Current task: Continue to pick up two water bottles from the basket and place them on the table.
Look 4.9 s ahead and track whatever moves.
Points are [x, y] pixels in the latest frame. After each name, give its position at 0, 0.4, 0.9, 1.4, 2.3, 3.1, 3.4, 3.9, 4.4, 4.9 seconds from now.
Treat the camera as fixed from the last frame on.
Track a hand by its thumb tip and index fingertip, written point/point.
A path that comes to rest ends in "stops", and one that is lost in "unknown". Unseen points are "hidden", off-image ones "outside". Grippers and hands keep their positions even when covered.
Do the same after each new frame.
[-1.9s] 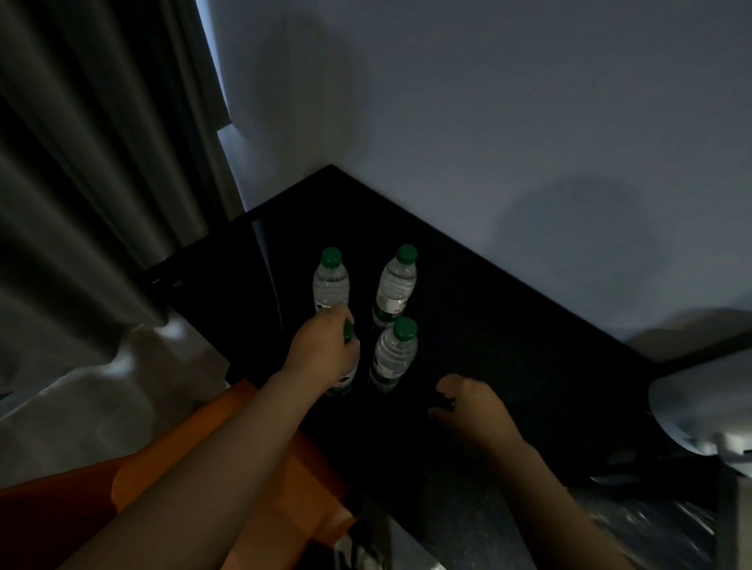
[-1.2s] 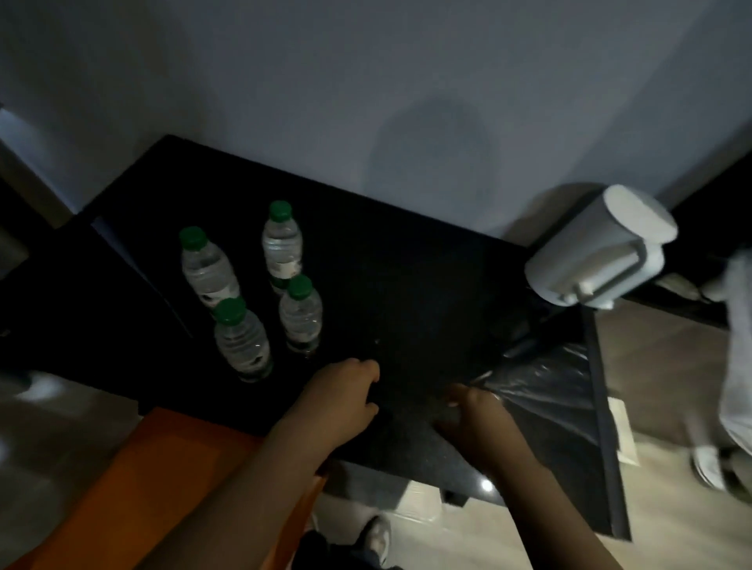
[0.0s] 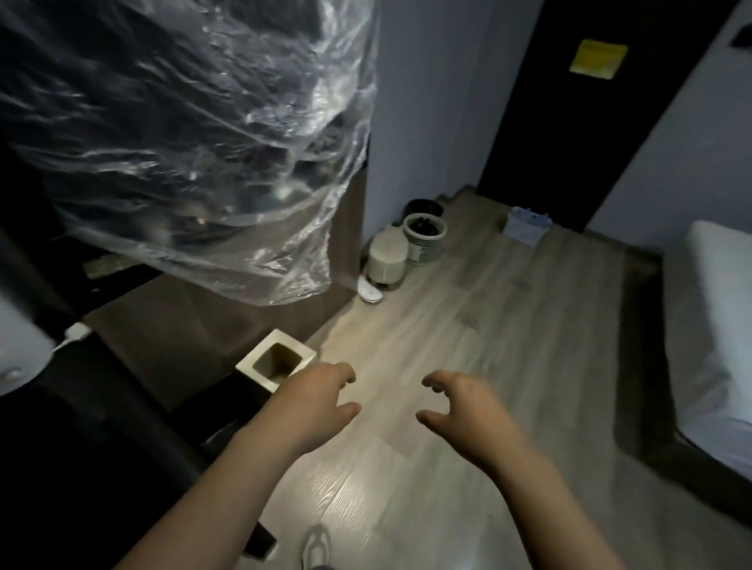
left hand: [364, 398]/[359, 371] [438, 302]/[438, 287] [500, 238]/[501, 232] [543, 201]/[540, 198] [560, 147]/[558, 146] [573, 129]/[570, 129] [570, 124]/[568, 125] [572, 127]/[570, 128] [560, 147]/[557, 148] [540, 180]/[537, 180]
right hand: [417, 408]/[420, 374] [480, 322]/[487, 305] [530, 258]/[538, 250] [575, 209]/[579, 205] [577, 159]/[581, 157] [591, 139]/[593, 139] [588, 134]/[591, 134] [592, 135]/[593, 136] [580, 154]/[581, 155] [557, 185]/[559, 186]

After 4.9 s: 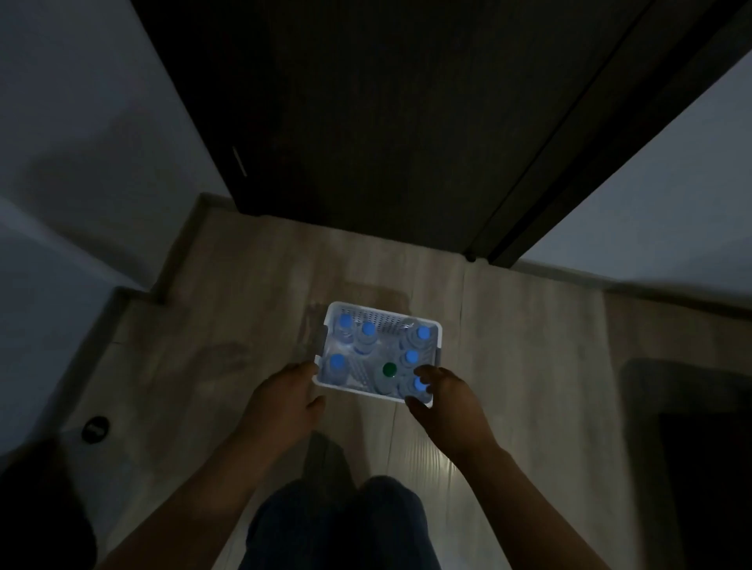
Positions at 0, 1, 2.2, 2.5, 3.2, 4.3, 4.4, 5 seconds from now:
blue-capped water bottle: [337, 368] [337, 366] [349, 326] [331, 290] hidden hidden hidden hidden
green-capped water bottle: [388, 375] [385, 375] [401, 327] [468, 307] hidden hidden hidden hidden
left hand: [323, 393]/[314, 366] [341, 369]/[339, 355] [349, 308]/[344, 284] [321, 234]/[315, 180] unknown
right hand: [405, 396]/[415, 368] [382, 374]/[385, 362] [409, 306]/[410, 295] [510, 222]/[495, 234] unknown

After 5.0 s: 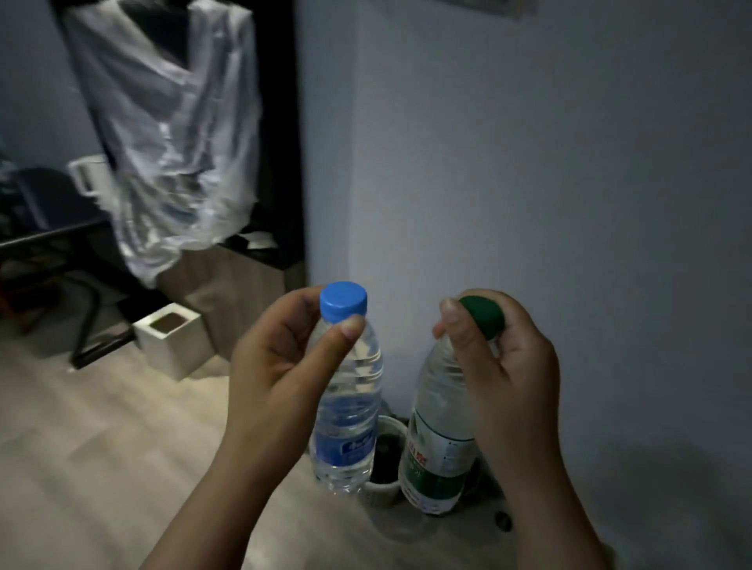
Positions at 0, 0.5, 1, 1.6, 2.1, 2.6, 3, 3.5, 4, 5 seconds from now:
blue-capped water bottle: [345, 390] outside outside outside outside outside outside outside outside outside
green-capped water bottle: [448, 409] outside outside outside outside outside outside outside outside outside
left hand: [360, 323]/[358, 299] outside outside outside outside outside outside outside outside outside
right hand: [455, 307]/[443, 320] outside/[1, 327] outside outside outside outside outside outside outside outside

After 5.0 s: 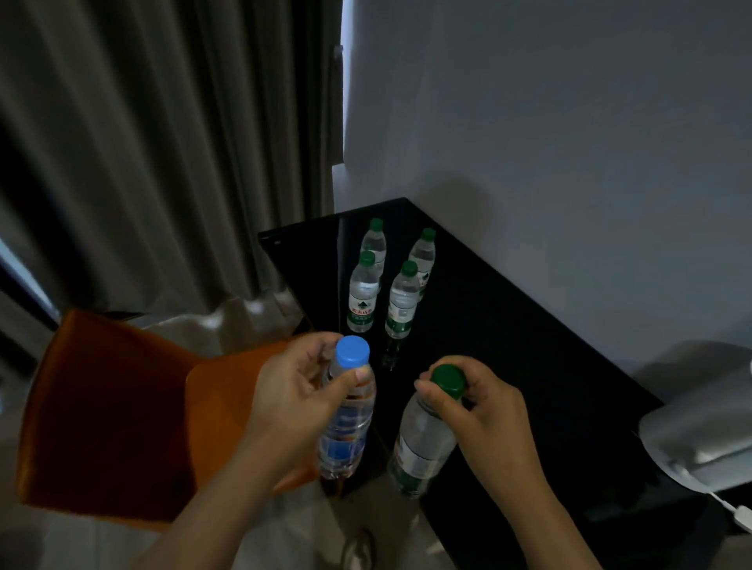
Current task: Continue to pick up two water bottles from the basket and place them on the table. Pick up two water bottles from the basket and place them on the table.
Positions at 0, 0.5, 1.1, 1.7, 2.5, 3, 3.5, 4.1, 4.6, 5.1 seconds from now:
blue-capped water bottle: [347, 411] [363, 362] [376, 360] [376, 363] [378, 362] [379, 359] [374, 353] [367, 346] [367, 346] hidden
green-capped water bottle: [425, 434] [421, 359] [414, 357] [415, 342] [408, 340] [410, 342] [410, 342] [410, 342] [410, 342] hidden
left hand: [367, 374]/[362, 345] [377, 307]/[372, 290] [383, 305]/[383, 290] [383, 303]/[381, 291] [381, 300]/[379, 289] [381, 300]/[378, 289] [390, 296]/[395, 276] [426, 400]/[438, 391] outside unknown
right hand: [423, 385]/[427, 378] [416, 310]/[420, 307] [409, 310]/[418, 307] [410, 300]/[418, 297] [404, 304]/[412, 295] [419, 338]/[436, 323] [417, 378]/[427, 373] [461, 462]/[474, 457] outside unknown

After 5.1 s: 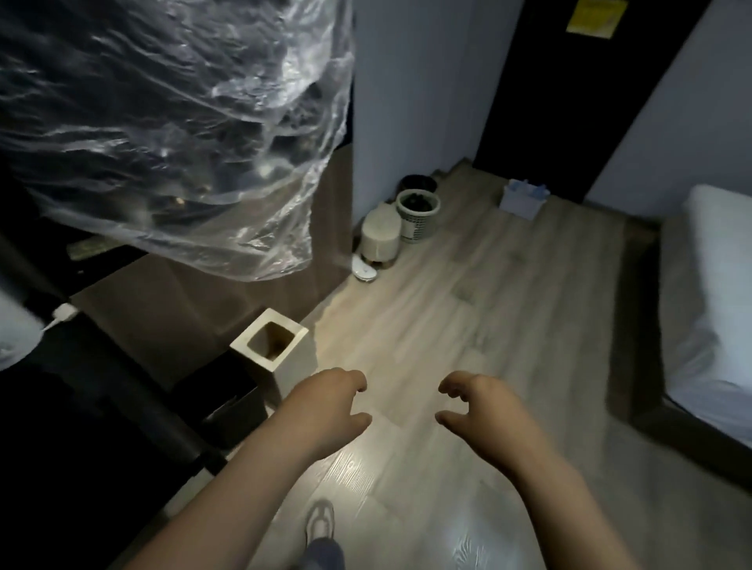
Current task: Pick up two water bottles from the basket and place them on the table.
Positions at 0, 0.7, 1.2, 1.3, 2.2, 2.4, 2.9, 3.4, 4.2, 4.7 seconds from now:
left hand: [375, 403]/[372, 373] [444, 250]/[448, 240] [500, 186]/[500, 181] [508, 182]/[508, 177] [532, 120]/[532, 120] [545, 113]/[543, 113] [562, 100]/[558, 101] [566, 85]/[564, 86] [578, 91]/[575, 93] [564, 118]/[561, 119]
right hand: [436, 411]/[435, 384] [486, 267]/[491, 258] [534, 196]/[537, 192] [540, 188]/[543, 183] [552, 133]/[556, 131] [565, 126]/[567, 123] [580, 110]/[581, 109] [580, 95]/[581, 96] [594, 101]/[593, 102] [580, 123]/[580, 124]

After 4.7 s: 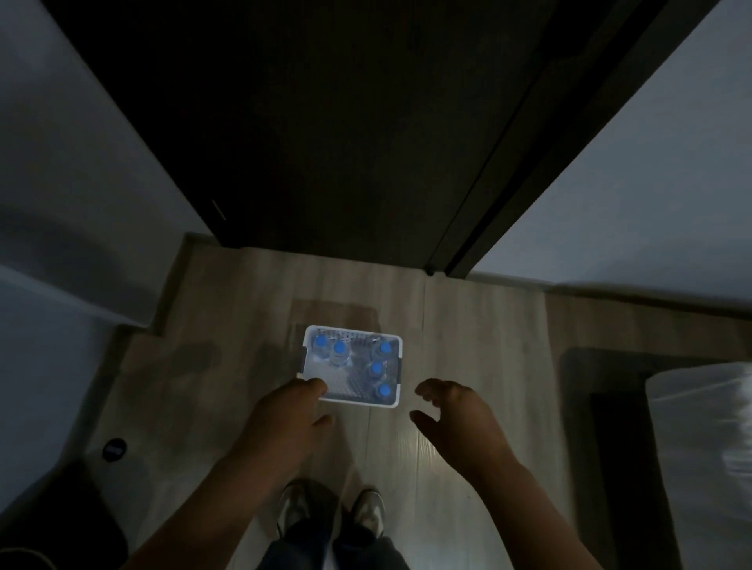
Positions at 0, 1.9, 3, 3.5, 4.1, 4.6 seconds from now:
blue-capped water bottle: [338, 353] [340, 351] [351, 341] [326, 337] hidden hidden
blue-capped water bottle: [382, 350] [382, 349] [393, 333] [404, 329] hidden hidden
left hand: [337, 406]/[328, 394] [343, 351]/[341, 342] [351, 332]/[354, 323] [330, 310]/[334, 300] unknown
right hand: [409, 411]/[411, 385] [377, 352]/[377, 343] [395, 329]/[400, 320] [410, 315]/[419, 301] unknown

